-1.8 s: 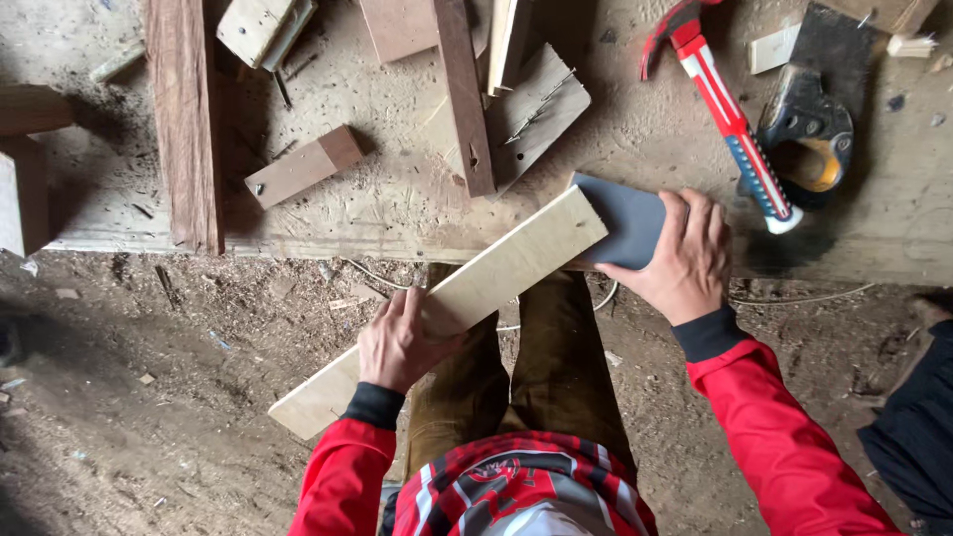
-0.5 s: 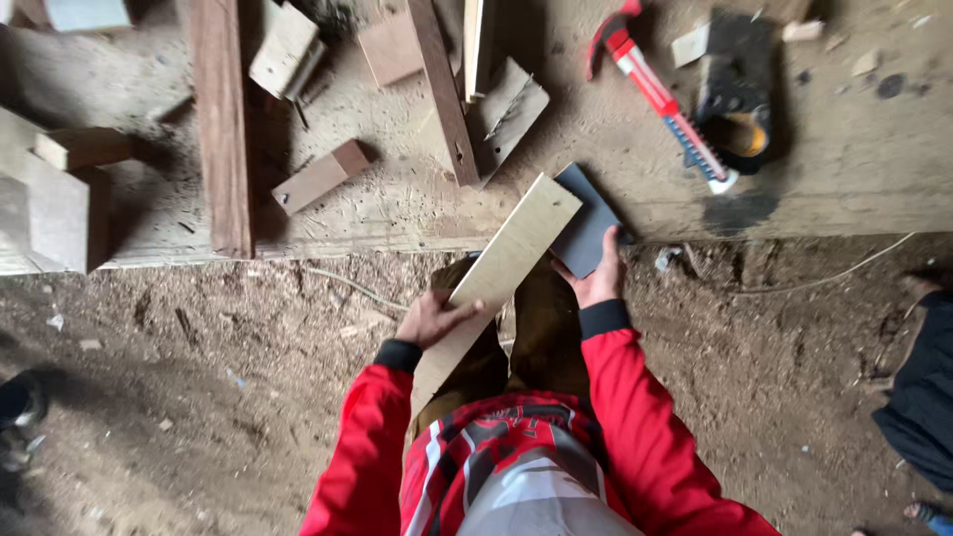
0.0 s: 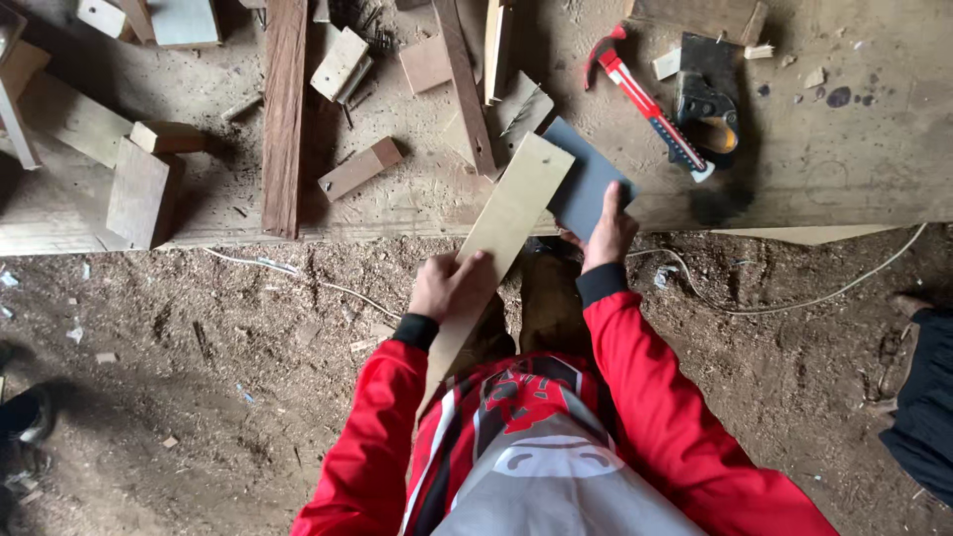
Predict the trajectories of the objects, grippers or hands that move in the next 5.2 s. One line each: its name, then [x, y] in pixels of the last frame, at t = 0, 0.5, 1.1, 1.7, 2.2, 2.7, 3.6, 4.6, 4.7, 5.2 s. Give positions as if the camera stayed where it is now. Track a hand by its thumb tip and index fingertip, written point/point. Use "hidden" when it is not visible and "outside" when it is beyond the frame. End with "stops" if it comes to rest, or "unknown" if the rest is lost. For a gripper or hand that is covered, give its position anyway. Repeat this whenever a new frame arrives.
pale plywood plank with gray board nailed on: [494, 246] [480, 313] [541, 282] [591, 315] [630, 339] [627, 355] [539, 362] [443, 272] [401, 281] [227, 356]
left hand: [476, 257]/[462, 272] [443, 336]/[438, 310] [503, 318]/[471, 316] [519, 336]/[481, 308] [512, 353]/[490, 339] [544, 380]/[498, 370] [532, 363]/[485, 391] [461, 374]/[449, 331] [422, 389]/[434, 337] [250, 417]/[330, 321]
right hand: [613, 185]/[590, 194] [608, 268]/[596, 231] [715, 207]/[690, 224] [884, 233]/[845, 237] outside outside [722, 144]/[714, 159] [646, 196]/[634, 189] [644, 189]/[633, 186] [624, 200]/[613, 196]

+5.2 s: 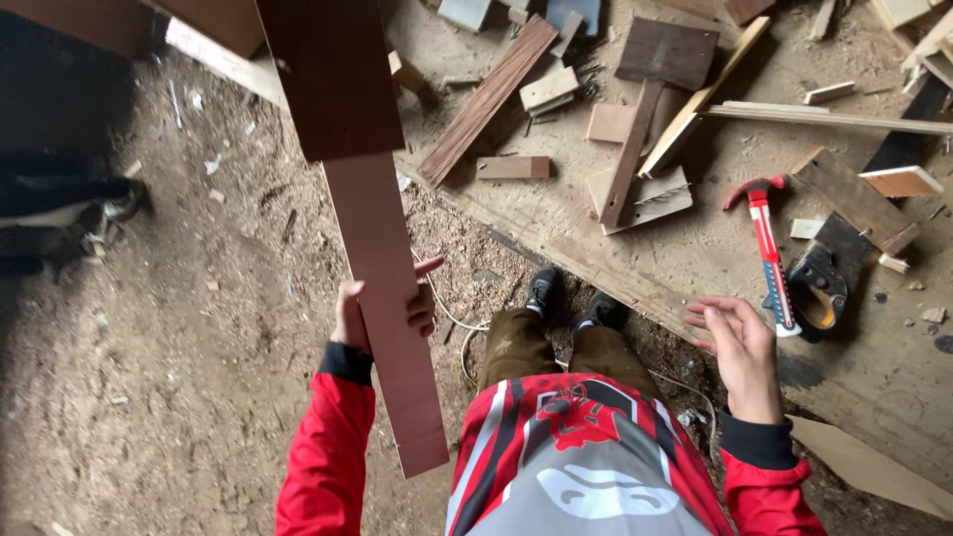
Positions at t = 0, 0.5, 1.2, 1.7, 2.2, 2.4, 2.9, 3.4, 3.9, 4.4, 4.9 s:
pale plywood plank with gray board nailed on: [372, 231] [366, 221] [297, 211] [381, 211] [407, 201] [432, 194] [602, 274] [611, 283] [616, 287] [593, 286] [551, 252]
small brown wood block: [514, 167] [514, 167] [514, 167] [536, 192] [614, 276] [634, 314] [619, 334] hidden hidden hidden [583, 252]
left hand: [365, 277]/[441, 255] [358, 276]/[415, 266] [353, 264]/[362, 232] [388, 295]/[358, 262] [382, 291]/[397, 264] [402, 271]/[427, 245] [532, 344]/[564, 300] [553, 325]/[547, 300] [583, 318]/[571, 274] [575, 325]/[555, 284] [543, 302]/[522, 286]
right hand: [710, 311]/[703, 303] [688, 309]/[682, 299] [537, 197]/[547, 166] [539, 226]/[556, 203] [595, 299]/[619, 298] [617, 325]/[633, 326] [603, 347]/[657, 325] [608, 312]/[621, 288] [590, 318]/[599, 306] [607, 320]/[618, 309] [585, 288]/[596, 285]

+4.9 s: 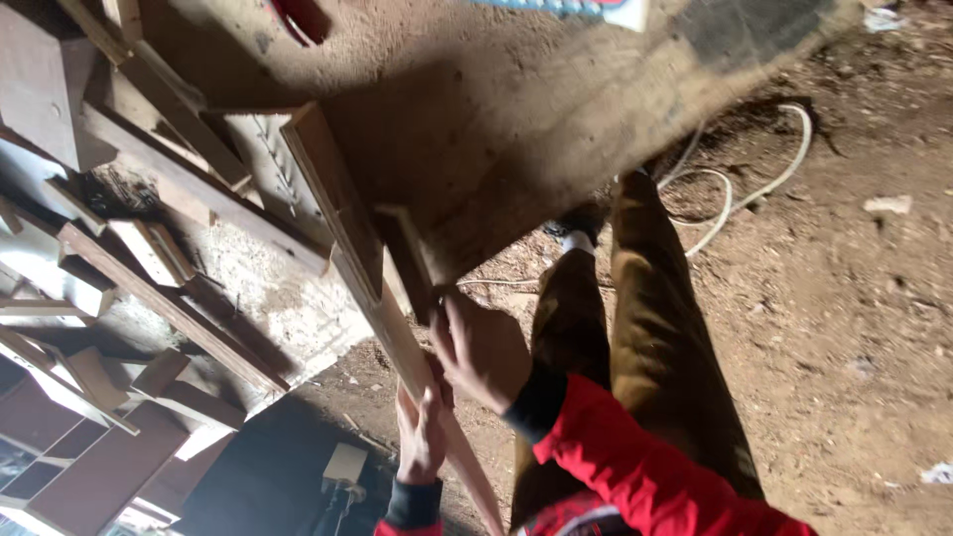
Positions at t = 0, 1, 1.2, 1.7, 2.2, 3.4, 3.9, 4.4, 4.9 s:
pale plywood plank with gray board nailed on: [387, 320] [420, 306] [421, 305] [386, 335] [369, 334] [419, 288] [407, 279] [417, 274] [405, 304]
small brown wood block: [408, 265] hidden hidden [446, 275] [548, 210] hidden [458, 263] stops
red, white and blue claw hammer: [514, 4] [514, 4] [514, 4] [514, 4] hidden hidden hidden [453, 2] [548, 105]
left hand: [433, 393]/[428, 365] [484, 361]/[432, 353] [494, 369]/[468, 362] [462, 406]/[427, 382] [442, 404]/[421, 383] [455, 340]/[386, 329] [441, 330]/[378, 320] [431, 337]/[371, 320] [435, 340]/[364, 319]
right hand: [435, 326]/[439, 303] [464, 318]/[461, 297] [470, 303]/[466, 290] [469, 312]/[471, 304] [598, 206]/[596, 184] [596, 157]/[580, 145] [586, 80]/outside [538, 95]/[527, 22] [553, 223]/[566, 232]

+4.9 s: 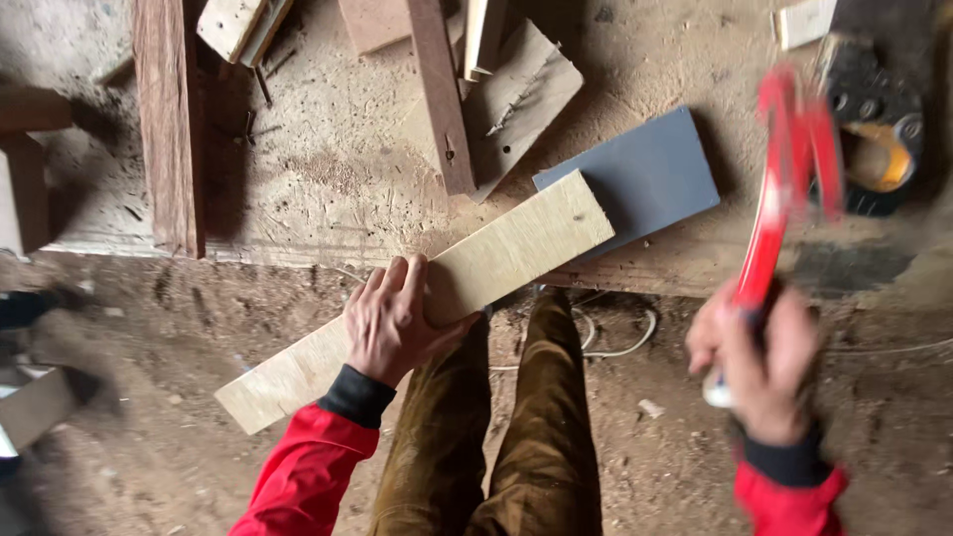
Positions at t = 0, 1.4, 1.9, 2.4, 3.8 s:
pale plywood plank with gray board nailed on: [474, 272] [439, 288] [461, 295] [529, 318] [473, 315]
red, white and blue claw hammer: [764, 238] [681, 300] [737, 318] [676, 267] [693, 228]
left hand: [474, 320]/[422, 257] [476, 333]/[437, 245] [481, 346]/[417, 273] [553, 359]/[480, 321] [510, 347]/[441, 286]
right hand: [724, 306]/[719, 316] [629, 345]/[648, 382] [682, 361]/[676, 378] [658, 297]/[681, 302] [677, 283]/[690, 285]

